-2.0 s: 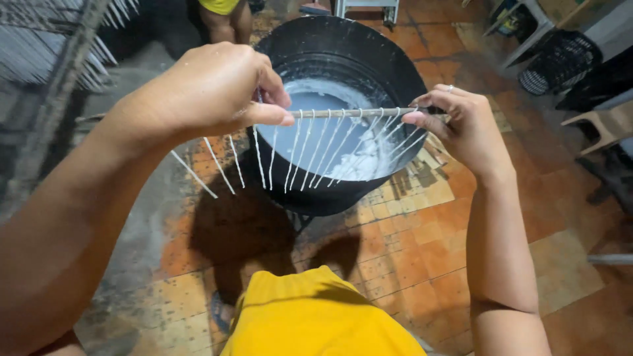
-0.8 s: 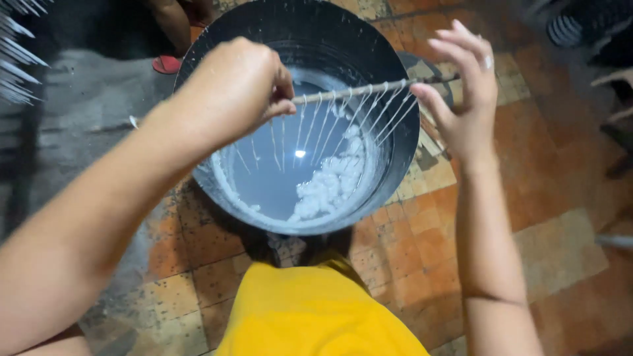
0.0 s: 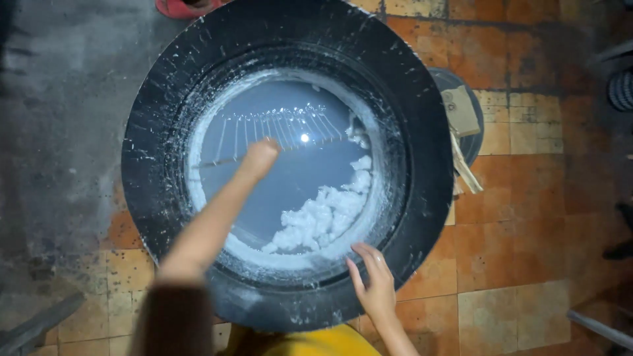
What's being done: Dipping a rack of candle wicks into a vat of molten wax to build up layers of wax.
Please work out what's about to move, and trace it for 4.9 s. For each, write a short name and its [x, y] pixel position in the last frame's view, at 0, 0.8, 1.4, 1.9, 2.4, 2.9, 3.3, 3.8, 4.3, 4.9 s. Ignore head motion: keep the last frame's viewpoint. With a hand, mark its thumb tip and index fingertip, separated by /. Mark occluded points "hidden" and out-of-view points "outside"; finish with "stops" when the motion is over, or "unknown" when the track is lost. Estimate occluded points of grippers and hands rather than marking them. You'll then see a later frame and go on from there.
wooden rod with hanging candle wicks: [275, 151] [286, 172] [290, 182] [295, 177] [267, 238] [253, 267] [260, 276] [281, 278] [295, 255] [282, 135]
left hand: [267, 156]/[272, 153] [276, 178]/[282, 176] [277, 186]/[285, 186] [288, 183]/[282, 179] [277, 237]/[268, 224] [42, 329]/[34, 290] [82, 295]/[91, 272] [176, 287]/[175, 259] [296, 252]/[290, 241] [272, 140]/[267, 138]
right hand: [351, 262]/[352, 248] [345, 257]/[348, 245] [345, 260]/[346, 251] [364, 200]/[364, 180] [371, 250]/[363, 248] [373, 268]/[347, 270] [383, 273]/[361, 266] [384, 283]/[365, 277] [377, 285]/[361, 270] [356, 222]/[353, 204]

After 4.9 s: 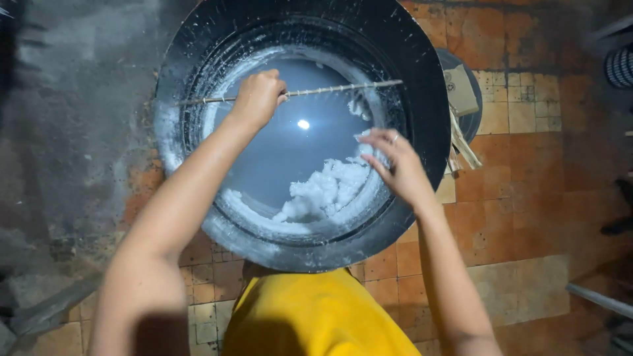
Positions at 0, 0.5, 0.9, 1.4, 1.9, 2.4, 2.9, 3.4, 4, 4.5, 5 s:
wooden rod with hanging candle wicks: [292, 94] [289, 140] [288, 146] [287, 142] [281, 106] [279, 93] [281, 147] [283, 143] [287, 101] [289, 146] [285, 140]
left hand: [283, 99]/[278, 97] [283, 143]/[282, 142] [286, 148]/[285, 148] [283, 144]/[283, 147] [276, 110]/[274, 110] [290, 103]/[281, 94] [290, 150]/[286, 146] [298, 155]/[291, 148] [281, 100]/[280, 103] [277, 151]/[285, 148] [273, 146]/[279, 145]
right hand: [362, 158]/[359, 142] [326, 172]/[325, 162] [318, 177]/[317, 169] [316, 180]/[314, 174] [318, 195]/[318, 187] [413, 127]/[412, 109] [405, 174]/[404, 156] [436, 183]/[448, 147] [344, 228]/[344, 211] [343, 208]/[340, 199] [347, 212]/[343, 208]

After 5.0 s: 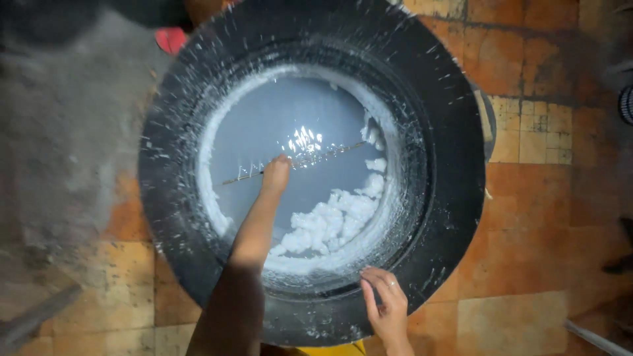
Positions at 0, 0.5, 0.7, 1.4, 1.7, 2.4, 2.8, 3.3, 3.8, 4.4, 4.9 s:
wooden rod with hanging candle wicks: [292, 164] [318, 141] [324, 165] [346, 327] [354, 355] [331, 195] [299, 135] [294, 168] [292, 153] [331, 183] [347, 307]
left hand: [277, 171]/[284, 169] [315, 138]/[307, 143] [327, 173]/[322, 166] [433, 310]/[423, 300] outside/[387, 318] [327, 202]/[324, 200] [288, 134]/[291, 136] [280, 176]/[286, 175] [280, 154]/[288, 153] [336, 191]/[330, 182] [353, 275]/[354, 280]
right hand: [365, 282]/[360, 276] [409, 251]/[414, 242] [465, 250]/[493, 230] outside outside [450, 336]/[470, 318] [362, 315]/[363, 294] [367, 282]/[368, 273] [371, 296]/[373, 286] [541, 293]/[575, 299] [586, 345]/[597, 335]

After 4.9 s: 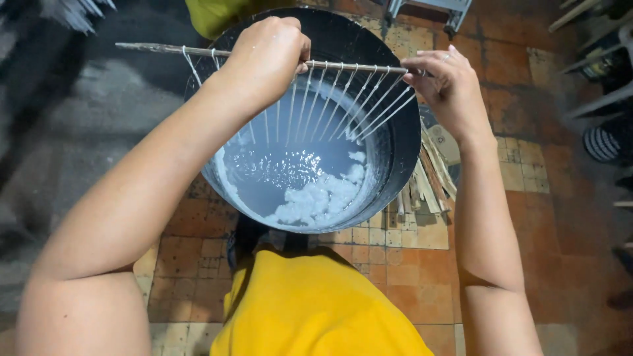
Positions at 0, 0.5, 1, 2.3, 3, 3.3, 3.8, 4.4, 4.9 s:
wooden rod with hanging candle wicks: [292, 62] [303, 79] [306, 79] [297, 91] [291, 141] [291, 146] [290, 146] [289, 108] [281, 72]
left hand: [298, 63]/[298, 63] [305, 82]/[305, 82] [304, 88]/[301, 64] [298, 90]/[293, 92] [286, 137]/[287, 141] [286, 143]/[285, 146] [286, 145]/[285, 148] [286, 104]/[284, 110] [287, 79]/[282, 76]
right hand: [405, 79]/[403, 64] [384, 88]/[379, 76] [386, 93]/[381, 86] [335, 102]/[334, 91] [320, 146]/[321, 143] [318, 152]/[320, 149] [317, 153]/[319, 150] [328, 112]/[331, 109] [354, 79]/[349, 73]

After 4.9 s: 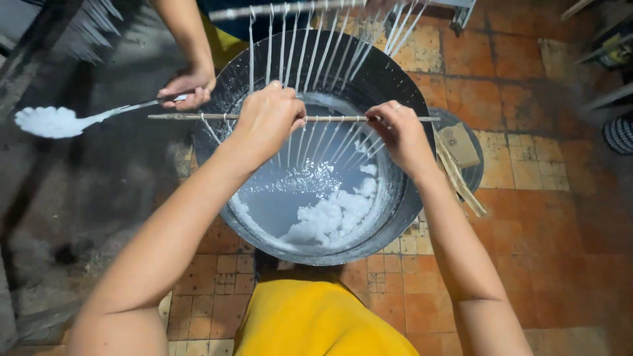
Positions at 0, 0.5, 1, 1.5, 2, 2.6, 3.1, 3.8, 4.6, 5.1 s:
wooden rod with hanging candle wicks: [295, 118] [290, 134] [271, 151] [282, 157] [295, 154] [303, 165] [305, 174] [313, 179] [306, 128] [299, 161]
left hand: [301, 123]/[295, 121] [342, 142]/[337, 111] [372, 157]/[359, 147] [265, 161]/[259, 134] [265, 167]/[259, 146] [319, 163]/[317, 170] [333, 172]/[314, 165] [311, 185]/[307, 182] [294, 129]/[292, 128] [291, 161]/[291, 161]
right hand: [370, 121]/[364, 116] [392, 145]/[389, 134] [385, 161]/[385, 144] [397, 160]/[397, 152] [409, 162]/[411, 152] [405, 176]/[406, 167] [412, 184]/[398, 174] [406, 182]/[398, 175] [339, 128]/[339, 122] [326, 162]/[331, 157]

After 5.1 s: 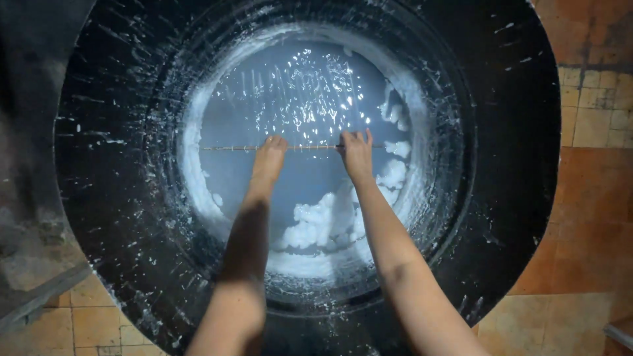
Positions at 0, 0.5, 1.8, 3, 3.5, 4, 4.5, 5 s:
wooden rod with hanging candle wicks: [295, 147] [293, 145] hidden hidden hidden outside [285, 113] [293, 147]

